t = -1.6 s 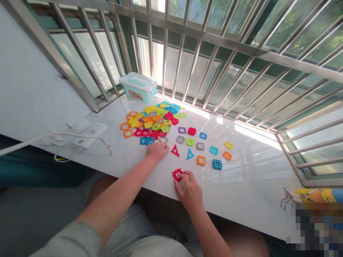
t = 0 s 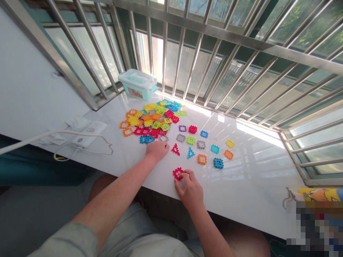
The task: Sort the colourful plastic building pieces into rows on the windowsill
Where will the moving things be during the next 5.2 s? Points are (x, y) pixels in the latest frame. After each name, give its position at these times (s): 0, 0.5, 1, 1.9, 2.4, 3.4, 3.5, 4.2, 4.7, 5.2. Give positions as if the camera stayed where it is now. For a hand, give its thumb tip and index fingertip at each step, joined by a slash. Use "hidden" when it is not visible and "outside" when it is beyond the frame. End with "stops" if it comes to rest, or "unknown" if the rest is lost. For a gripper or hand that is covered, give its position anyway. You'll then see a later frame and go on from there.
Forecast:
red square building piece: (178, 173) (178, 173) (178, 173) (178, 173) (178, 174) (179, 171) (179, 171) (180, 171) (179, 171) (195, 141)
right hand: (178, 180)/(180, 177) (178, 180)/(180, 178) (178, 180)/(180, 178) (178, 180)/(180, 178) (178, 179)/(180, 177) (179, 177)/(183, 176) (179, 177)/(183, 177) (179, 177)/(185, 177) (180, 177)/(184, 179) (194, 145)/(199, 147)

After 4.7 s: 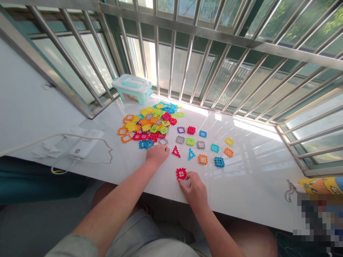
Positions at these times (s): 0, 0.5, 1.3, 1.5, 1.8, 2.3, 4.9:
red square building piece: (181, 173) (194, 143) (192, 130) stops
right hand: (183, 180)/(187, 181) (194, 146)/(199, 147) (191, 130)/(195, 130) (191, 132)/(195, 131) (191, 131)/(194, 130) (190, 134)/(193, 128) unknown

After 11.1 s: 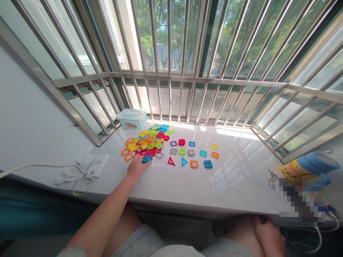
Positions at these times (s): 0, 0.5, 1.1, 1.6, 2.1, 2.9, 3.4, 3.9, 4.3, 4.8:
blue square building piece: (148, 158) (162, 173) (169, 175) (170, 176) (184, 175) (208, 162) stops
blue square building piece: (144, 161) (144, 161) (144, 161) (144, 161) (144, 161) (144, 161) (144, 161) (143, 159) (146, 162) (160, 169)
left hand: (150, 161)/(144, 158) (163, 171)/(162, 171) (152, 170)/(151, 174) (152, 170)/(150, 175) (152, 170)/(150, 175) (152, 170)/(150, 175) (152, 170)/(151, 175) (149, 167)/(147, 163) (148, 168)/(148, 165) (152, 167)/(152, 167)
right hand: (257, 213)/(264, 218) (263, 216)/(271, 219) (191, 192)/(191, 186) (168, 179)/(170, 172) (187, 180)/(188, 176) (206, 165)/(212, 163) (207, 165)/(213, 163) (206, 165)/(212, 163) (207, 165)/(212, 164) (188, 177)/(187, 175)

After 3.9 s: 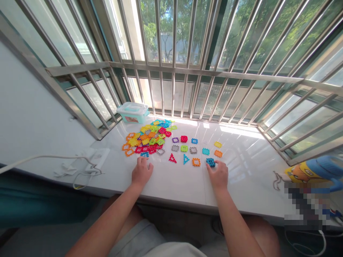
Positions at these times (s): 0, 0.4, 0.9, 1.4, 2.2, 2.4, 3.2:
blue square building piece: (144, 155) (147, 158) (161, 166) (163, 168) (180, 179) (187, 179) (211, 162)
left hand: (150, 164)/(148, 159) (149, 164)/(149, 161) (153, 164)/(153, 164) (153, 166)/(157, 164) (152, 166)/(154, 165) stops
right hand: (208, 164)/(215, 162) (210, 164)/(215, 162) (190, 175)/(188, 173) (164, 177)/(162, 170) (179, 184)/(181, 182) (186, 183)/(189, 182) (209, 166)/(216, 166)

